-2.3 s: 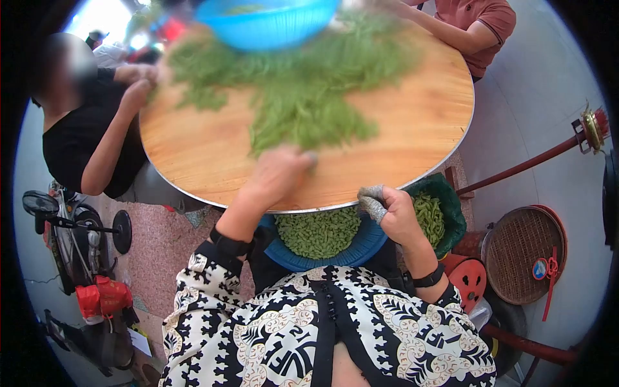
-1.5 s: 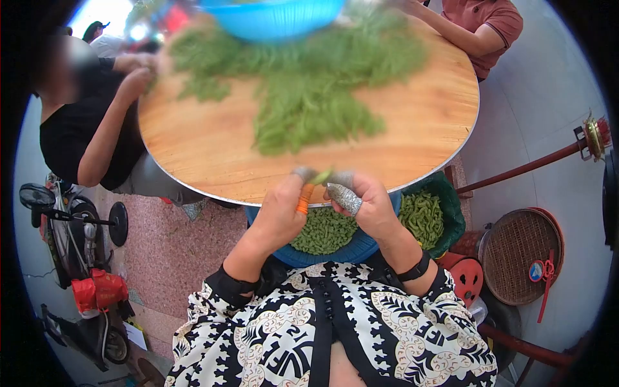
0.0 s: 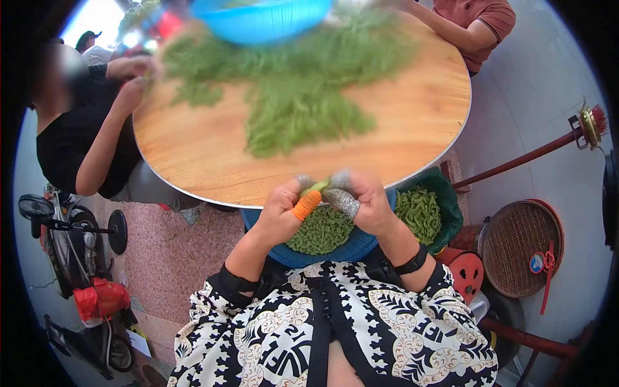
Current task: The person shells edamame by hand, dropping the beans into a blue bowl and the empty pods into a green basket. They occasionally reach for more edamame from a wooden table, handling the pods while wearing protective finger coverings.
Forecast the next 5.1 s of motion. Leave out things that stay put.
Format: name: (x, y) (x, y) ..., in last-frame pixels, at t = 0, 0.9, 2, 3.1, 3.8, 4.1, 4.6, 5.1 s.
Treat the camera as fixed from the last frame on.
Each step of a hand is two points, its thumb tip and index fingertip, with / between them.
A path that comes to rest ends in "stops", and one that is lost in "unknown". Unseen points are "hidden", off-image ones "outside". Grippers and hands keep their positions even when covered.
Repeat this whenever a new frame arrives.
green edamame pod: (318, 187) (309, 198) hidden hidden hidden hidden hidden hidden
green edamame pod: hidden hidden (301, 163) (320, 182) (319, 186) (322, 187) (362, 205) hidden
left hand: (320, 194)/(324, 191) (304, 196)/(312, 193) (299, 175)/(295, 167) (309, 196)/(307, 185) (311, 201)/(308, 195) (313, 196)/(312, 198) (318, 223)/(325, 218) (322, 111)/(299, 101)
right hand: (330, 196)/(325, 191) (327, 214)/(326, 206) (333, 186)/(325, 181) (325, 191)/(320, 194) (319, 203)/(314, 196) (324, 202)/(321, 195) (368, 215)/(365, 208) (423, 205)/(425, 198)

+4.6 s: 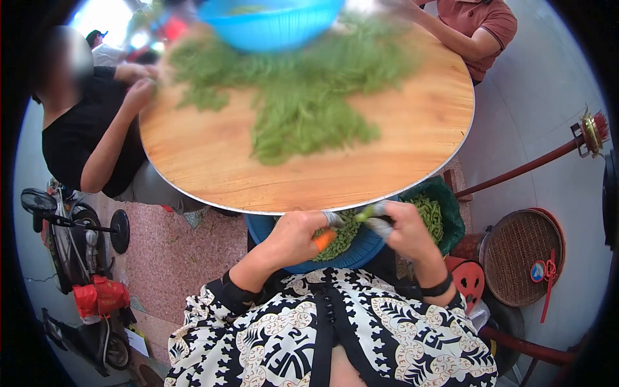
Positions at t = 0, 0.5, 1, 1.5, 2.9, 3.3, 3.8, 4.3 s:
left hand: (321, 230)/(328, 225) (327, 120)/(305, 109) (289, 126)/(284, 125) (298, 124)/(283, 120) (313, 210)/(306, 207) (316, 214)/(309, 211) (318, 217)/(310, 215) (309, 198)/(321, 215)
right hand: (370, 223)/(367, 217) (425, 214)/(426, 207) (359, 188)/(353, 176) (353, 199)/(347, 188) (330, 203)/(324, 207) (338, 207)/(330, 213) (334, 205)/(330, 210) (335, 211)/(328, 207)

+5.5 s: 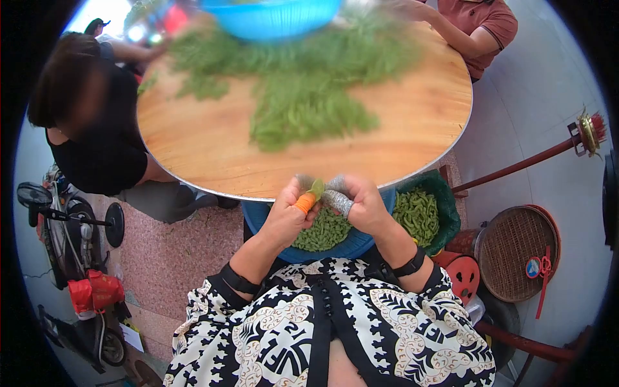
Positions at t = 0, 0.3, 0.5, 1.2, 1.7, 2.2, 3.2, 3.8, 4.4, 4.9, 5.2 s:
green edamame pod: (317, 188) (363, 197) hidden hidden hidden hidden hidden hidden hidden hidden hidden
green edamame pod: hidden hidden hidden (318, 167) (334, 194) (334, 195) (323, 199) (318, 207) hidden hidden hidden
left hand: (315, 192)/(318, 187) (328, 216)/(329, 205) (331, 209)/(334, 198) (304, 171)/(305, 166) (328, 207)/(324, 194) (324, 209)/(322, 197) (321, 201)/(319, 202) (308, 211)/(317, 204) (305, 140)/(304, 130) (320, 183)/(316, 169) (319, 191)/(321, 175)
right hand: (326, 197)/(323, 198) (376, 198)/(372, 194) (431, 209)/(436, 197) (347, 191)/(339, 187) (343, 200)/(338, 201) (338, 202)/(333, 202) (329, 211)/(325, 209) (332, 217)/(328, 210) (401, 201)/(398, 193) (347, 180)/(338, 178) (345, 185)/(340, 188)

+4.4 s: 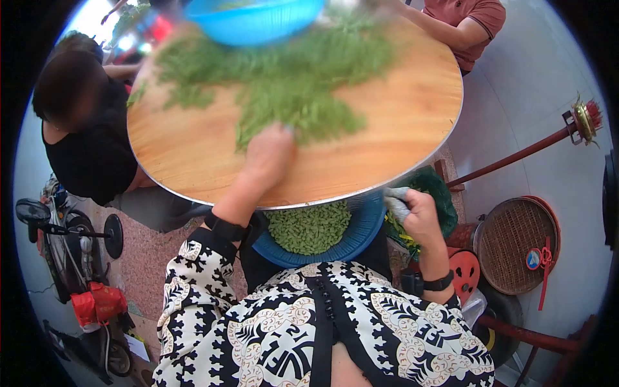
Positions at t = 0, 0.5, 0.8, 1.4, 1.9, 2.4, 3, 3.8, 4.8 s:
green edamame pod: hidden (316, 178) (319, 184) (316, 184) (316, 177) (313, 181) (310, 185) (303, 183) hidden
left hand: (290, 146)/(288, 136) (304, 190)/(300, 177) (304, 198)/(305, 182) (299, 198)/(302, 185) (299, 180)/(305, 187) (312, 194)/(305, 191) (295, 169)/(306, 186) (290, 172)/(298, 170) (300, 216)/(314, 208)
right hand: (390, 202)/(387, 195) (330, 187)/(321, 185) (328, 192)/(323, 195) (324, 188)/(321, 188) (325, 181)/(321, 176) (322, 185)/(318, 188) (318, 182)/(315, 184) (307, 175)/(308, 180) (429, 202)/(431, 191)

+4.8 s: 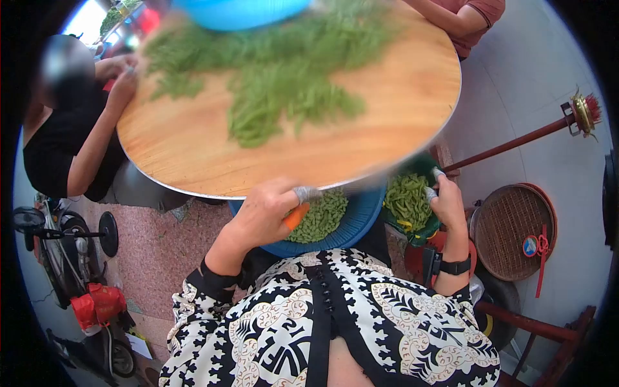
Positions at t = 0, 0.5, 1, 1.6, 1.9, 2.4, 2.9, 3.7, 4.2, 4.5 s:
left hand: (299, 205)/(314, 196) (282, 237)/(275, 235) (300, 221)/(304, 216) (323, 216)/(322, 215) (309, 214)/(315, 209) (320, 214)/(324, 212) (326, 217)/(328, 215) (293, 213)/(293, 206) (283, 217)/(281, 212) (284, 229)/(284, 221)
right hand: (430, 188)/(432, 177) (345, 195)/(336, 186) (331, 186)/(325, 174) (360, 206)/(360, 200) (355, 207)/(350, 200) (333, 218)/(330, 216) (353, 204)/(348, 201) (337, 211)/(336, 209) (352, 204)/(348, 201) (346, 223)/(342, 217)

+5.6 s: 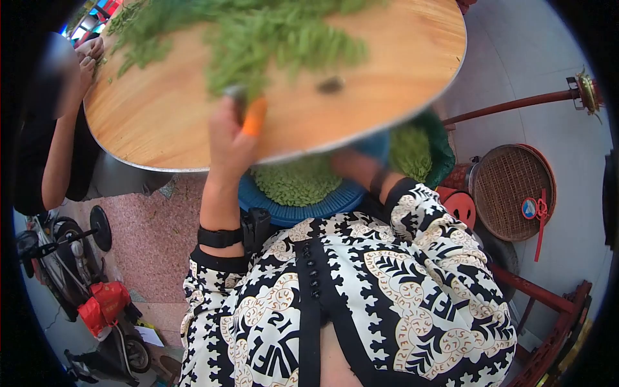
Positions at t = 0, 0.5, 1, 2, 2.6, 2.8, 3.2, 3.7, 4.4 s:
gray finger cover: (330, 86) (330, 86) (330, 86) (330, 86) (330, 86) (330, 86) (330, 86) (330, 86) (326, 74)
left hand: (261, 104)/(256, 88) (260, 105)/(254, 88) (257, 104)/(252, 89) (258, 104)/(253, 89) (260, 103)/(253, 95) (257, 100)/(251, 93) (255, 102)/(248, 99) (260, 106)/(257, 100) (250, 97)/(259, 92)
right hand: (337, 165)/(336, 165) (339, 160)/(339, 158) (345, 159)/(342, 153) (336, 167)/(336, 166) (427, 151)/(424, 140) (394, 165)/(377, 145) (299, 205)/(282, 203) (309, 204)/(292, 202) (346, 86)/(333, 74)

